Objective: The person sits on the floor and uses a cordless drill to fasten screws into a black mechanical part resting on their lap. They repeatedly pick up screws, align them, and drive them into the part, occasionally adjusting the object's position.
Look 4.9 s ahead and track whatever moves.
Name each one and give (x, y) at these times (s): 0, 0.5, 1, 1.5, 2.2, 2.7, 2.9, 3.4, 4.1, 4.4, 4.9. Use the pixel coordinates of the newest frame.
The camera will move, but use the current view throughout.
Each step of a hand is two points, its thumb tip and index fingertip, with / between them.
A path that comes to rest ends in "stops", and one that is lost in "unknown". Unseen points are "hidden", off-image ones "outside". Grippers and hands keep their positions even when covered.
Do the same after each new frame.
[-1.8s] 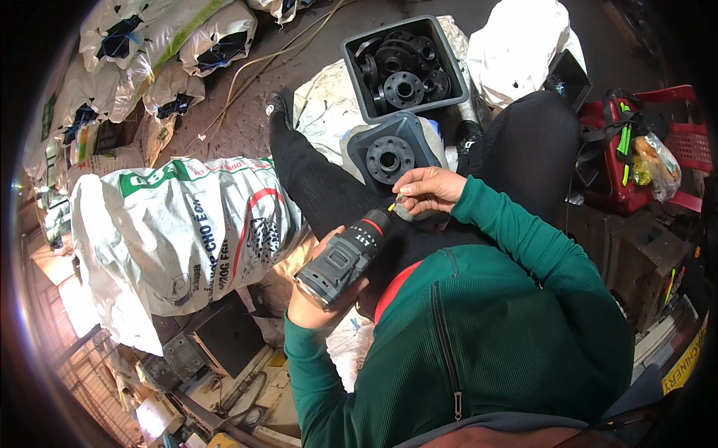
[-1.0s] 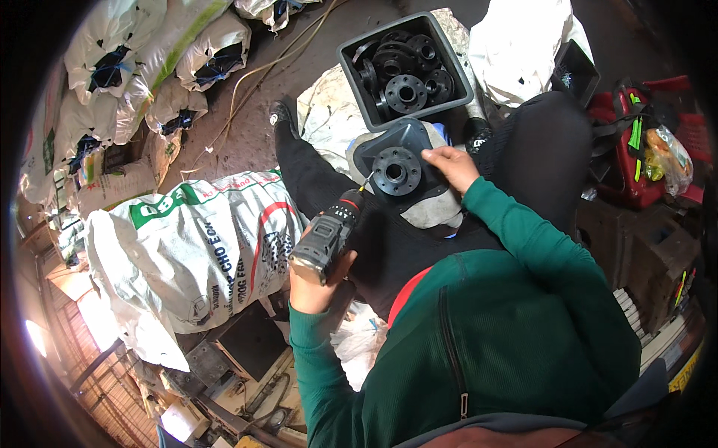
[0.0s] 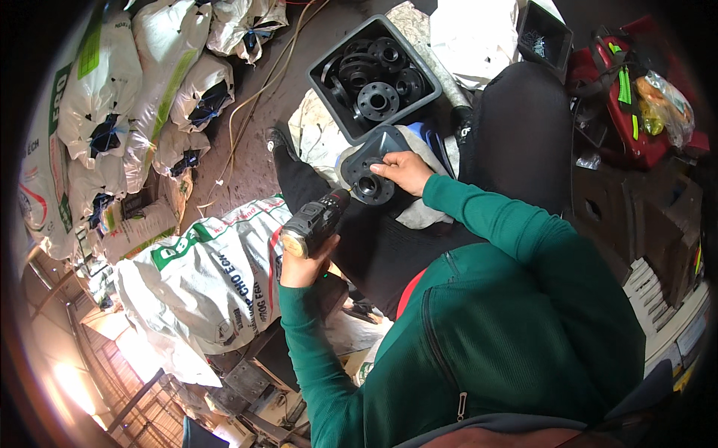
grey cordless drill: (313, 224) (322, 218) (332, 214) (308, 253) (368, 271) (355, 283) (357, 284) (354, 285) (376, 291) (369, 287) (339, 267)
handful of small silver screws: hidden hidden hidden hidden (418, 207) (422, 211) (421, 212) (422, 214) (425, 221) (422, 220) hidden
left hand: (336, 239)/(324, 222) (336, 236)/(328, 214) (341, 231)/(333, 211) (337, 269)/(320, 244) (388, 286)/(369, 254) (378, 299)/(361, 273) (378, 298)/(361, 272) (375, 298)/(356, 268) (380, 302)/(358, 267) (379, 298)/(359, 268) (356, 280)/(334, 254)
right hand: (372, 168)/(384, 177) (383, 174)/(398, 178) (389, 177)/(409, 181) (395, 164)/(401, 164) (406, 191)/(387, 180) (406, 201)/(397, 203) (405, 205)/(396, 206) (404, 198)/(400, 203) (402, 204)/(400, 210) (399, 206)/(395, 208) (390, 144)/(392, 149)

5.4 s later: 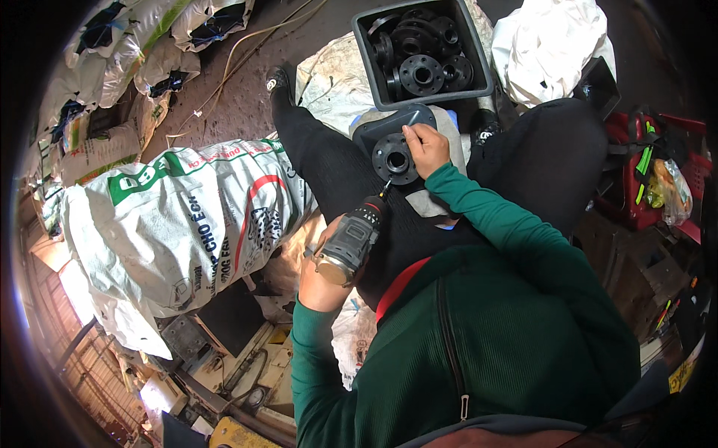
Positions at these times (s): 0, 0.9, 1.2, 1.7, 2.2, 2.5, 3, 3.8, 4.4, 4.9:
grey cordless drill: (351, 241) (341, 229) (334, 240) (351, 231) (367, 225) (363, 221) (348, 239) (383, 262) (392, 261) (382, 227)
handful of small silver screws: hidden hidden hidden hidden hidden hidden hidden (427, 183) (422, 186) (405, 174)
left hand: (361, 256)/(351, 220) (358, 246)/(345, 210) (348, 259)/(337, 227) (364, 250)/(349, 215) (360, 242)/(364, 207) (370, 238)/(370, 200) (370, 258)/(366, 228) (396, 277)/(387, 244) (391, 276)/(389, 242) (383, 246)/(384, 207)
right hand: (405, 130)/(411, 139) (410, 130)/(406, 139) (407, 129)/(405, 139) (408, 129)/(408, 139) (404, 136)/(405, 144) (400, 142)/(404, 146) (402, 133)/(406, 134) (435, 174)/(423, 158) (425, 174)/(416, 163) (408, 179)/(409, 179)

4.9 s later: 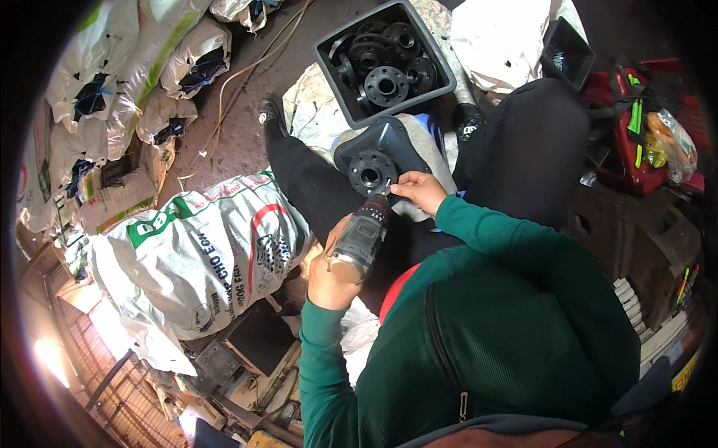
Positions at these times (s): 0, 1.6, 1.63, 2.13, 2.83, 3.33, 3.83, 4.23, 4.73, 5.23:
grey cordless drill: (360, 240) (386, 269) (385, 271) (358, 256) (360, 257) (363, 250) (338, 210) (344, 204) (340, 196) (396, 271)
black square housing with round flange: (375, 162) (374, 160) (374, 160) (374, 160) (374, 160) (374, 160) (373, 156) (373, 158) (372, 156) (398, 123)
handful of small silver screws: (389, 185) (428, 191) (427, 193) (405, 197) (400, 187) (395, 172) hidden hidden hidden hidden
left hand: (365, 257)/(358, 221) (392, 288)/(385, 257) (392, 289)/(385, 258) (375, 278)/(361, 246) (372, 276)/(355, 240) (369, 264)/(353, 231) (348, 228)/(338, 196) (346, 219)/(348, 187) (353, 213)/(347, 184) (399, 286)/(388, 245)
right hand: (392, 189)/(395, 188) (428, 171)/(406, 164) (426, 174)/(404, 166) (409, 189)/(388, 184) (398, 170)/(392, 168) (401, 162)/(394, 156) (383, 152)/(378, 150) (382, 156)/(377, 154) (384, 154)/(378, 150) (417, 105)/(412, 99)

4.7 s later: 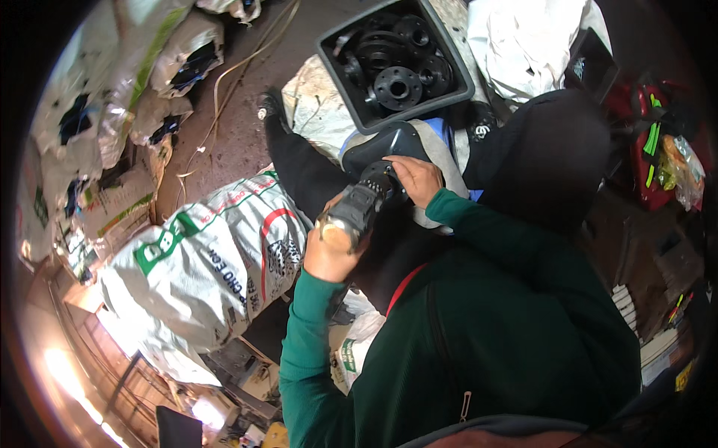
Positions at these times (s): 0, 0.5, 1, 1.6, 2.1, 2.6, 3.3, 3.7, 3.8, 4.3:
grey cordless drill: (353, 213) (409, 279) (397, 277) stops
black square housing with round flange: (384, 164) (412, 131) (295, 294) hidden hidden hidden hidden hidden hidden hidden
black square plastic housing: hidden hidden hidden hidden hidden (167, 306) (353, 180) (405, 174) (402, 175) (407, 170)
round black flange with holes: hidden hidden hidden hidden hidden outside (421, 43) (396, 165) (398, 163) (399, 188)
left hand: (369, 234)/(362, 205) (412, 294)/(401, 257) (307, 316)/(308, 308) (297, 306)/(294, 298) (179, 288)/(165, 279) (180, 298)/(175, 290) (269, 169)/(279, 156) (358, 145)/(343, 142) (352, 156)/(335, 149) (342, 240)/(330, 228)
right hand: (396, 164)/(389, 158) (434, 116)/(427, 106) (300, 236)/(296, 227) (407, 27)/(401, 8) (401, 12)/(402, 2) outside (450, 55)/(436, 37) (420, 186)/(389, 176) (417, 188)/(389, 181) (576, 56)/(576, 48)

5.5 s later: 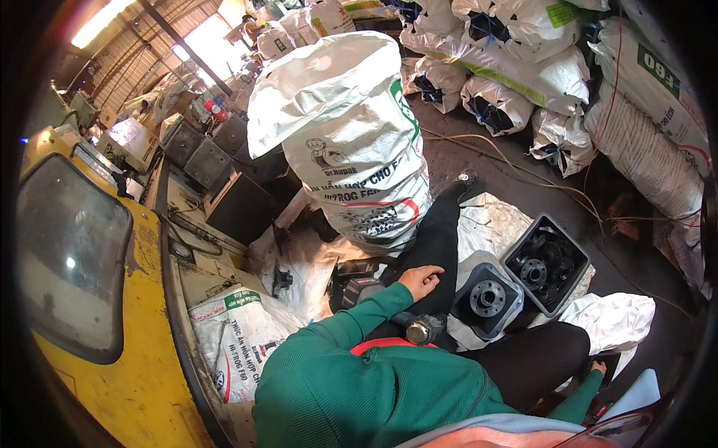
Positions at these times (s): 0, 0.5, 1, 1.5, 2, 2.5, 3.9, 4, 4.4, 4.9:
grey cordless drill: (411, 325) (411, 325) (411, 325) (420, 327) (424, 284) (433, 296) (461, 257) (462, 256) (460, 249) (460, 249)
round black flange with holes: (487, 298) (487, 298) (487, 298) (487, 298) (487, 298) (487, 298) (477, 293) stops
handful of small silver screws: hidden hidden (601, 375) (568, 357) (491, 315) (486, 322) (504, 302) stops
left hand: (435, 282)/(441, 271) (435, 282)/(441, 271) (437, 285)/(443, 274) (404, 331)/(433, 311) (415, 311)/(437, 280) (423, 315)/(450, 285) (449, 274)/(464, 259) (451, 274)/(465, 259) (447, 267)/(458, 254) (450, 265)/(458, 251)
right hand: (606, 349)/(606, 353) (609, 365)/(605, 362) (608, 370)/(608, 365) (617, 351)/(619, 342) (500, 303)/(497, 296) (491, 307)/(486, 301) (495, 288)/(490, 295) stops

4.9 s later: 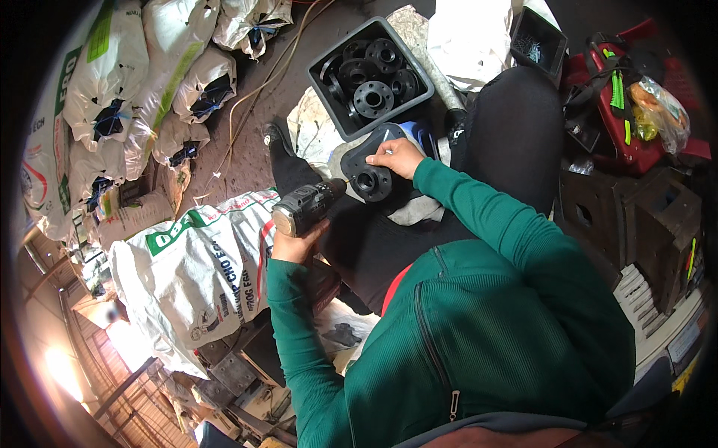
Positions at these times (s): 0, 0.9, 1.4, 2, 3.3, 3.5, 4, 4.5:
grey cordless drill: (306, 207) (333, 206) (347, 259) (390, 257) (390, 257) (390, 257) (389, 256) (325, 267)
round black flange with holes: (369, 180) (381, 181) (381, 173) stops
handful of small silver screws: (388, 151) hidden hidden hidden hidden hidden hidden (418, 142)
left hand: (321, 225)/(310, 209) (341, 219)/(332, 200) (352, 272)/(343, 241) (376, 186)/(370, 176) (341, 172)/(336, 168) (352, 225)/(341, 199) (387, 278)/(376, 237) (348, 282)/(320, 248)
right hand: (366, 162)/(377, 164) (382, 165)/(394, 166) (383, 161)/(395, 158) (387, 157)/(398, 161) (384, 159)/(394, 162) (397, 139)/(398, 151) (384, 148)/(389, 150) (409, 128)/(397, 125)

